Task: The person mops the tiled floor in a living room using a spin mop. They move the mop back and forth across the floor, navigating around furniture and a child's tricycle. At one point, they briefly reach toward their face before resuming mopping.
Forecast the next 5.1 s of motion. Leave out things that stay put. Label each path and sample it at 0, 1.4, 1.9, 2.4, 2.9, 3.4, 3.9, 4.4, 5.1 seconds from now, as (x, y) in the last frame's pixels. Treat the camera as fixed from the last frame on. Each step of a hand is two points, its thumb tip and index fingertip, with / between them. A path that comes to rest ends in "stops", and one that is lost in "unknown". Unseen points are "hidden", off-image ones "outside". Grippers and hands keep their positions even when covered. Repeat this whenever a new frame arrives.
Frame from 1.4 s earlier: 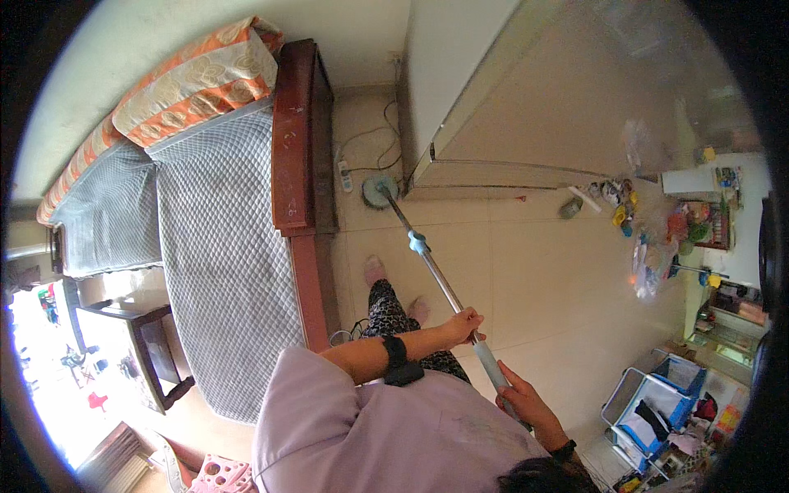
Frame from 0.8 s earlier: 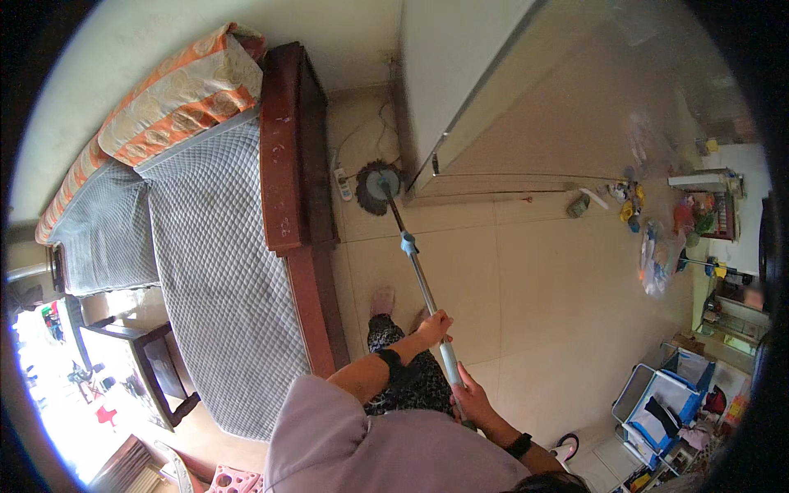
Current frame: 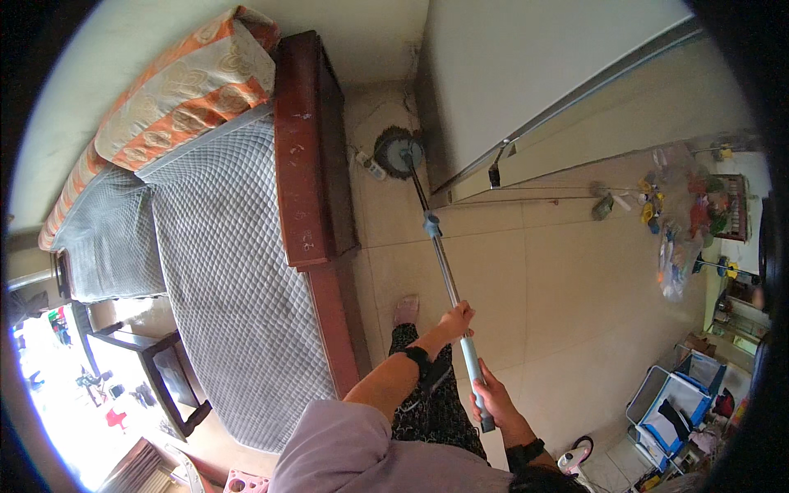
spin mop with light blue handle: (433, 227) (456, 299) (546, 328) (622, 350) (642, 309) (635, 301) (656, 347) (673, 282) (676, 345)
left hand: (476, 319)/(471, 317) (483, 355)/(477, 357) (550, 370)/(544, 372) (608, 398)/(601, 399) (620, 368)/(613, 368) (611, 346)/(605, 347) (632, 388)/(626, 387) (642, 299)/(635, 297) (653, 371)/(648, 370)
right hand: (475, 382)/(480, 359) (511, 446)/(513, 420) (585, 447)/(584, 425) (613, 452)/(617, 438) (645, 437)/(647, 419) (651, 399)/(644, 389) (657, 420)/(652, 415) (682, 349)/(675, 341) (697, 377)/(686, 381)

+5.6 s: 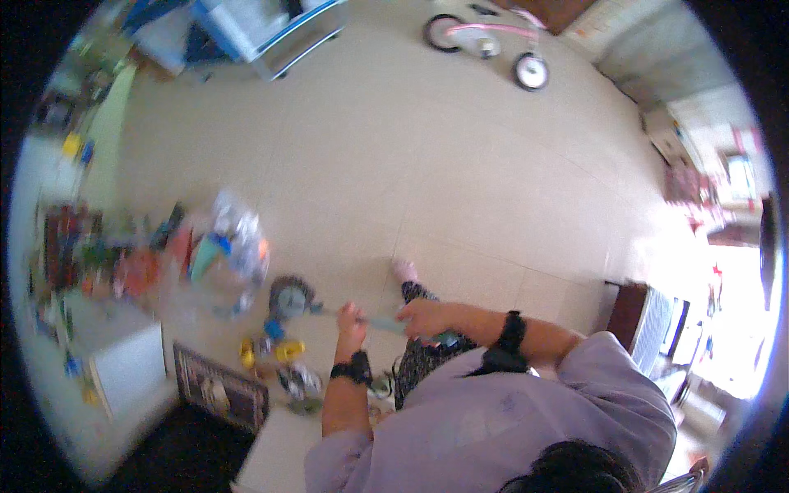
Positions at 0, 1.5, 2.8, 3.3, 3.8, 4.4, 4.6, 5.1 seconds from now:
spin mop with light blue handle: (317, 309) (248, 177) (267, 84) (278, 105) (339, 101) (286, 44) (317, 40) (379, 104)
left hand: (352, 300)/(351, 301) (300, 198)/(305, 205) (318, 126)/(316, 134) (316, 158)/(314, 167) (372, 172)/(367, 179) (313, 78)/(313, 83) (341, 86)/(340, 92) (355, 177)/(350, 181)
right hand: (408, 334)/(394, 327) (277, 207)/(288, 199) (284, 122)/(302, 116) (273, 128)/(291, 137) (275, 139)/(314, 145) (291, 52)/(298, 55) (320, 48)/(333, 54) (280, 93)/(307, 116)

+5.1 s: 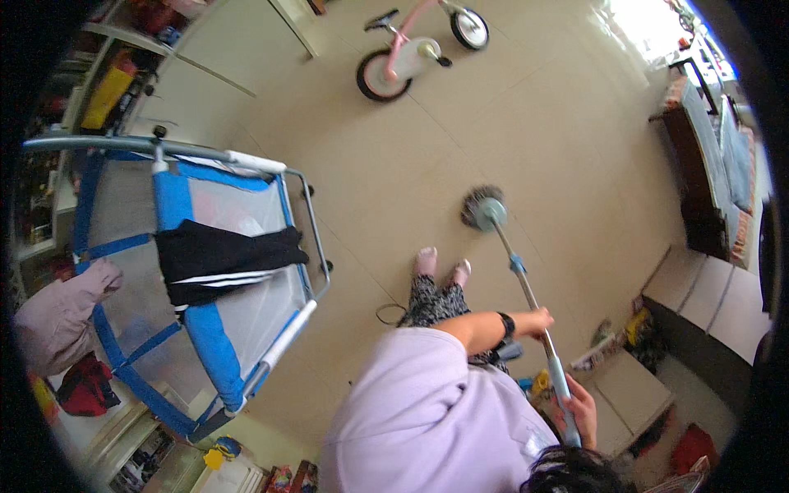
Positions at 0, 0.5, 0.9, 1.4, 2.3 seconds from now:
spin mop with light blue handle: (517, 265) (469, 225) (355, 163) (478, 171) (556, 255)
left hand: (552, 320)/(547, 322) (524, 270)/(520, 276) (399, 184)/(400, 189) (502, 251)/(494, 254) (544, 277)/(537, 281)
right hand: (565, 400)/(565, 374) (581, 373)/(571, 337) (448, 221)/(438, 204) (528, 308)/(526, 292) (550, 366)/(560, 336)

